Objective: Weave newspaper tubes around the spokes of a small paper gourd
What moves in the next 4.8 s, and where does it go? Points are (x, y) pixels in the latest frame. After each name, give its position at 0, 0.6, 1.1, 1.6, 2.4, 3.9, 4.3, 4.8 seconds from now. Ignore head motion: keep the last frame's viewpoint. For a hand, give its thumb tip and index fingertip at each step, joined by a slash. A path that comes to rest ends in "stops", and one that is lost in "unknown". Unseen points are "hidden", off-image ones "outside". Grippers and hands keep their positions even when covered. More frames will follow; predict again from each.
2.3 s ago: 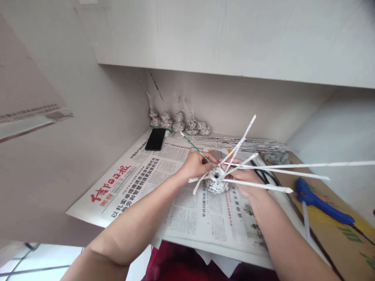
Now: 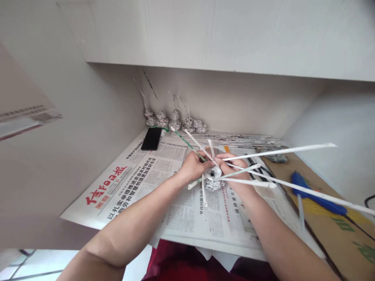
woven newspaper gourd with long tube spokes: (213, 177) (215, 177) (213, 179) (211, 179) (207, 180) (201, 174) (201, 170) (203, 170)
left hand: (216, 163)/(216, 163) (215, 160)/(210, 161) (218, 163)/(212, 162) (216, 165)/(211, 161) (214, 165)/(212, 163) (206, 159)/(204, 158) (206, 155)/(202, 154) (205, 155)/(199, 155)

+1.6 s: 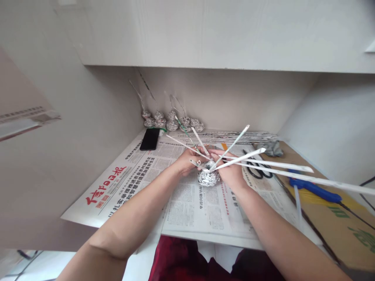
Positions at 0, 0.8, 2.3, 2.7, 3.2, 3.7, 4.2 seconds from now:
woven newspaper gourd with long tube spokes: (209, 173) (206, 175) (199, 170) (199, 166) stops
left hand: (213, 159)/(209, 157) (211, 160)/(209, 159) (204, 155)/(202, 154) (203, 151)/(199, 151) (203, 151)/(197, 152) (204, 150)/(202, 149) (207, 151)/(204, 151)

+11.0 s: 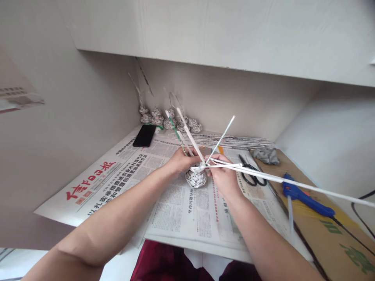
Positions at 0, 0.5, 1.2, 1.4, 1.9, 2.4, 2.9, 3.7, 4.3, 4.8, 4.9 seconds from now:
woven newspaper gourd with long tube spokes: (196, 175) (197, 175) (196, 175) (198, 177) (203, 177) (203, 182) (200, 180) stops
left hand: (207, 159)/(204, 158) (206, 158)/(203, 157) (201, 158)/(201, 156) (204, 158)/(203, 156) (208, 159)/(208, 158) (206, 164)/(209, 161) (206, 164)/(212, 165) (207, 164)/(208, 161) (212, 165)/(208, 161) (206, 160)/(204, 163) (205, 159)/(203, 162)
right hand: (207, 158)/(206, 160) (203, 160)/(205, 162) (203, 162)/(205, 161) (206, 159)/(207, 161) (212, 153)/(211, 157) (210, 155)/(210, 157) (210, 157)/(212, 159) (208, 168)/(204, 158) (207, 167)/(205, 155) stops

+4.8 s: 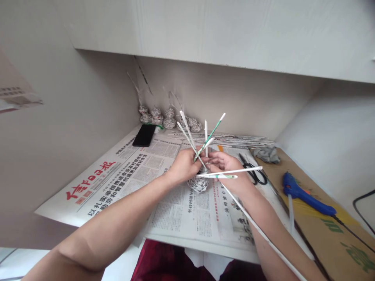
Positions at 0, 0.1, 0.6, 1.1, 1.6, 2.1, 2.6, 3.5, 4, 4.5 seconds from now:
left hand: (206, 159)/(204, 162) (205, 158)/(204, 161) (207, 156)/(205, 155) (195, 178)/(209, 160) (207, 166)/(208, 163) (210, 168)/(205, 164) (207, 167)/(204, 163) (208, 171)/(205, 167) (209, 167)/(206, 165) (210, 165)/(207, 163)
right hand: (206, 165)/(205, 158) (206, 165)/(207, 163) (207, 166)/(209, 167) (209, 165)/(210, 165) (206, 167)/(207, 165) (206, 166)/(208, 165) (207, 169)/(209, 165) (203, 177)/(205, 175) (212, 158)/(214, 163) (210, 160)/(212, 161)

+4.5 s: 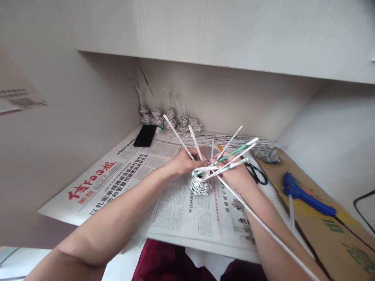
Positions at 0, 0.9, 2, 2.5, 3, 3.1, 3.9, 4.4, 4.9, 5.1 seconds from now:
right hand: (211, 161)/(213, 161) (209, 159)/(217, 168) (214, 167)/(213, 161) (209, 167)/(212, 149) (210, 171)/(211, 163) (211, 168)/(214, 163) (213, 173)/(209, 168) (211, 171)/(211, 166) (208, 175)/(209, 165) (207, 178)/(209, 165)

